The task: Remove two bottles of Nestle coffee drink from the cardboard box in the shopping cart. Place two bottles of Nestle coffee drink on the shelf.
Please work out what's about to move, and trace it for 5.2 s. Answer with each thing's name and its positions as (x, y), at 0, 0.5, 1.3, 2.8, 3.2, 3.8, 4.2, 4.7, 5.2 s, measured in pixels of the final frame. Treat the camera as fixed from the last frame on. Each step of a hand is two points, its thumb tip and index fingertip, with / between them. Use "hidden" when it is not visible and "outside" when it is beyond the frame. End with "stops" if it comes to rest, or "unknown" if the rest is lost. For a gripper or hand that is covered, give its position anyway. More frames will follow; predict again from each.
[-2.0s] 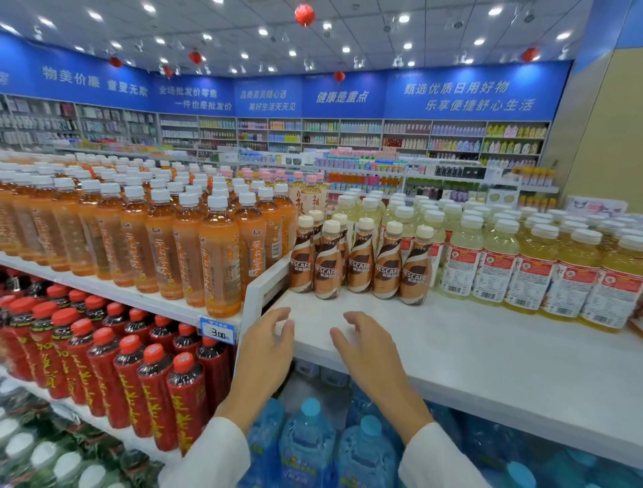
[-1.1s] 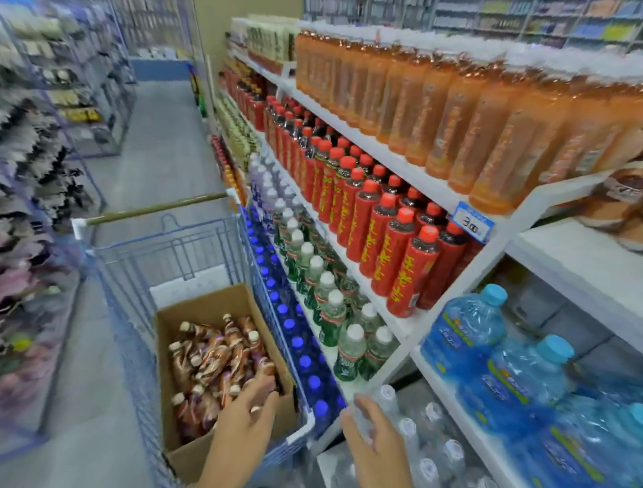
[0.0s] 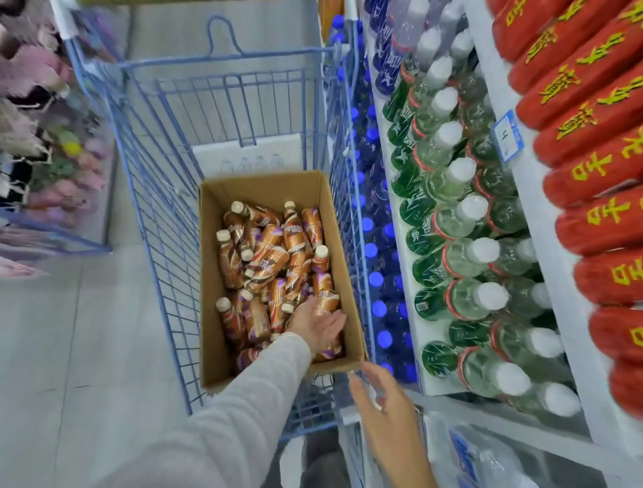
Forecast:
brown Nescafe coffee bottle: (328, 303) (327, 306) (219, 373) (456, 396) outside hidden hidden hidden hidden
brown Nescafe coffee bottle: (295, 329) (295, 329) (293, 327) outside outside hidden hidden hidden hidden
left hand: (328, 302)/(320, 313) (340, 305)/(317, 309) (230, 375)/(230, 369) outside/(535, 470) unknown
right hand: (350, 378)/(357, 362) (357, 396)/(364, 378) (300, 327)/(293, 308) outside unknown

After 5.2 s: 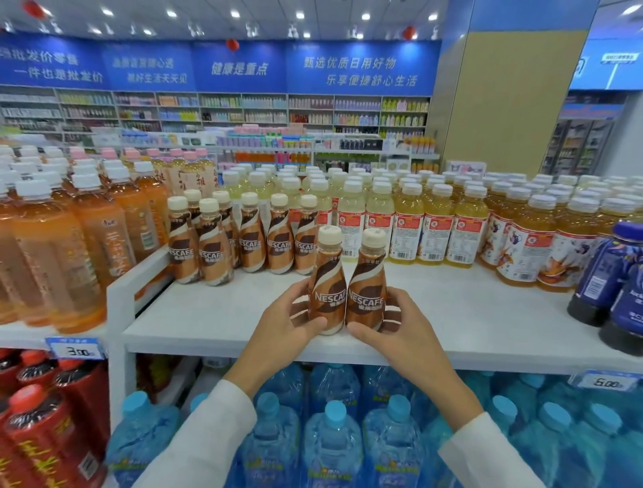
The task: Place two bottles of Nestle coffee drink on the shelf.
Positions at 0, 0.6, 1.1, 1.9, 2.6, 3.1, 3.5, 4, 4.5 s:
brown Nescafe coffee bottle: (328, 282) (306, 281) (243, 253) (242, 245) stops
brown Nescafe coffee bottle: (368, 284) (345, 281) (276, 253) (275, 246) stops
left hand: (332, 322)/(320, 280) (320, 318)/(296, 284) (253, 283)/(236, 268) (249, 273)/(233, 267) (248, 271)/(232, 267) (249, 271)/(232, 266) (247, 271)/(232, 268) (196, 352)/(189, 338) outside
right hand: (349, 324)/(374, 289) (332, 316)/(351, 283) (268, 282)/(281, 258) (264, 274)/(283, 251) (265, 273)/(286, 249) (265, 272)/(288, 247) (268, 276)/(288, 258) (274, 356)/(276, 332) outside

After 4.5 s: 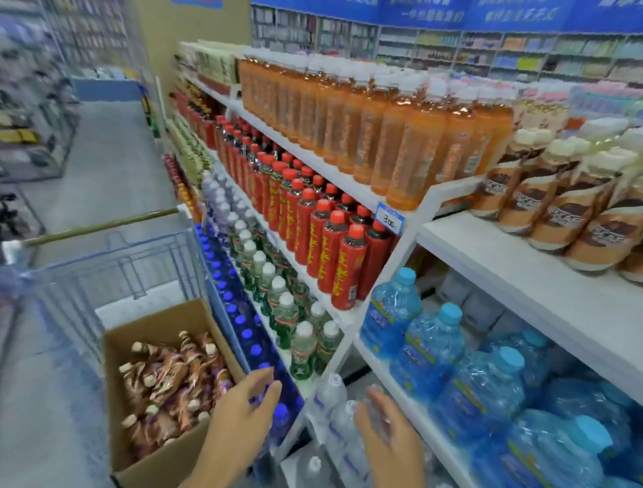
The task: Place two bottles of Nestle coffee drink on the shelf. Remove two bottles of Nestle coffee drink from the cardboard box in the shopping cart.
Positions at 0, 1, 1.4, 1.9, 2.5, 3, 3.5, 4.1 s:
brown Nescafe coffee bottle: (172, 376) (172, 376) (172, 376) (168, 377) (138, 413) (113, 412) (119, 363) (198, 312)
brown Nescafe coffee bottle: hidden (189, 350) (189, 350) (189, 350) (189, 350) (188, 348) (177, 322) (236, 298)
left hand: (277, 384)/(278, 373) (132, 397)/(136, 401) (158, 356)/(168, 372) (175, 360)/(166, 374) (144, 398)/(145, 407) (122, 394)/(118, 407) (126, 350)/(125, 358) (202, 312)/(197, 306)
right hand: (344, 410)/(350, 396) (190, 369)/(190, 362) (189, 370)/(191, 364) (199, 361)/(200, 357) (174, 342)/(180, 342) (179, 362)/(198, 353) (160, 324)/(184, 329) (218, 318)/(230, 304)

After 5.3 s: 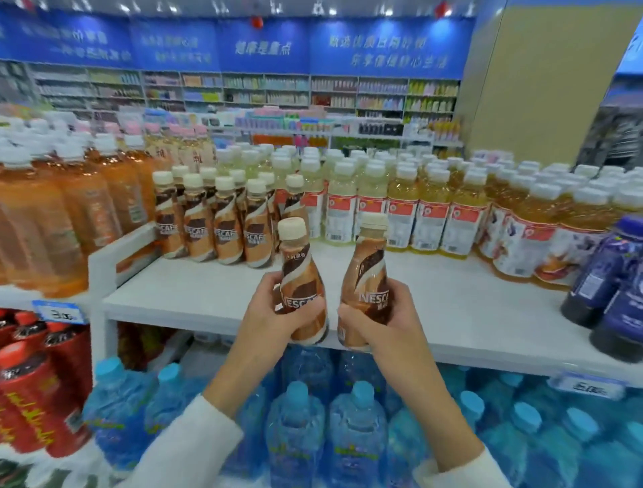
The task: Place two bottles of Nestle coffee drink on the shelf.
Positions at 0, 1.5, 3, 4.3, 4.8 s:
brown Nescafe coffee bottle: (300, 284) (276, 262) (142, 229) stops
brown Nescafe coffee bottle: (365, 283) (322, 261) (288, 227) stops
left hand: (325, 303)/(306, 282) (291, 294)/(266, 265) (157, 252)/(143, 256) (166, 254)/(150, 260) (165, 256)/(150, 262)
right hand: (341, 309)/(366, 278) (301, 293)/(331, 267) (273, 253)/(299, 235) stops

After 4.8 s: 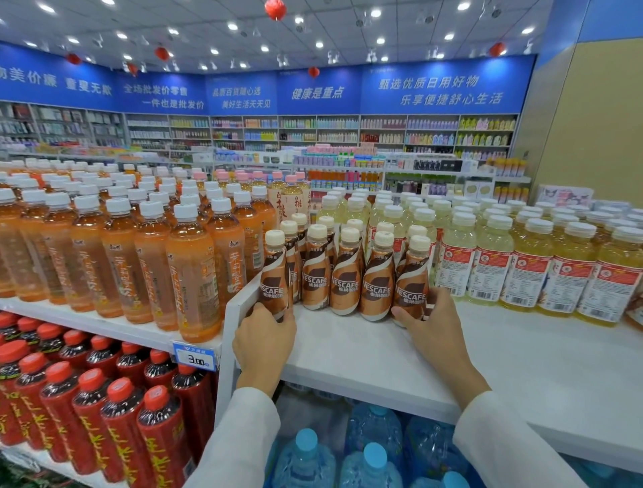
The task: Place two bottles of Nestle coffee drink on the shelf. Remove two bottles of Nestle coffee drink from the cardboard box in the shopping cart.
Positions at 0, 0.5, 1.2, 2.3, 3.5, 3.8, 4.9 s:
left hand: (289, 306)/(271, 310) (282, 340)/(274, 324) outside outside outside outside outside
right hand: (393, 308)/(421, 290) (415, 345)/(435, 322) outside outside outside outside outside

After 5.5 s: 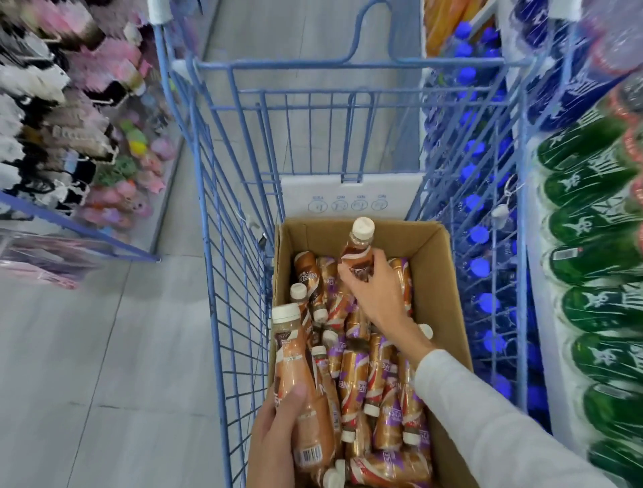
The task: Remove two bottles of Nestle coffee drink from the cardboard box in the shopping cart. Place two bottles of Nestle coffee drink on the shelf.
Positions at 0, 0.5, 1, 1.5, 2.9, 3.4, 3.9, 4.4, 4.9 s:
brown Nescafe coffee bottle: (302, 390) (398, 402) hidden hidden hidden hidden hidden hidden hidden
brown Nescafe coffee bottle: (357, 257) (584, 414) hidden hidden hidden hidden hidden hidden hidden
left hand: (306, 389)/(306, 374) outside/(426, 411) unknown
right hand: (342, 267)/(358, 260) outside/(545, 383) unknown

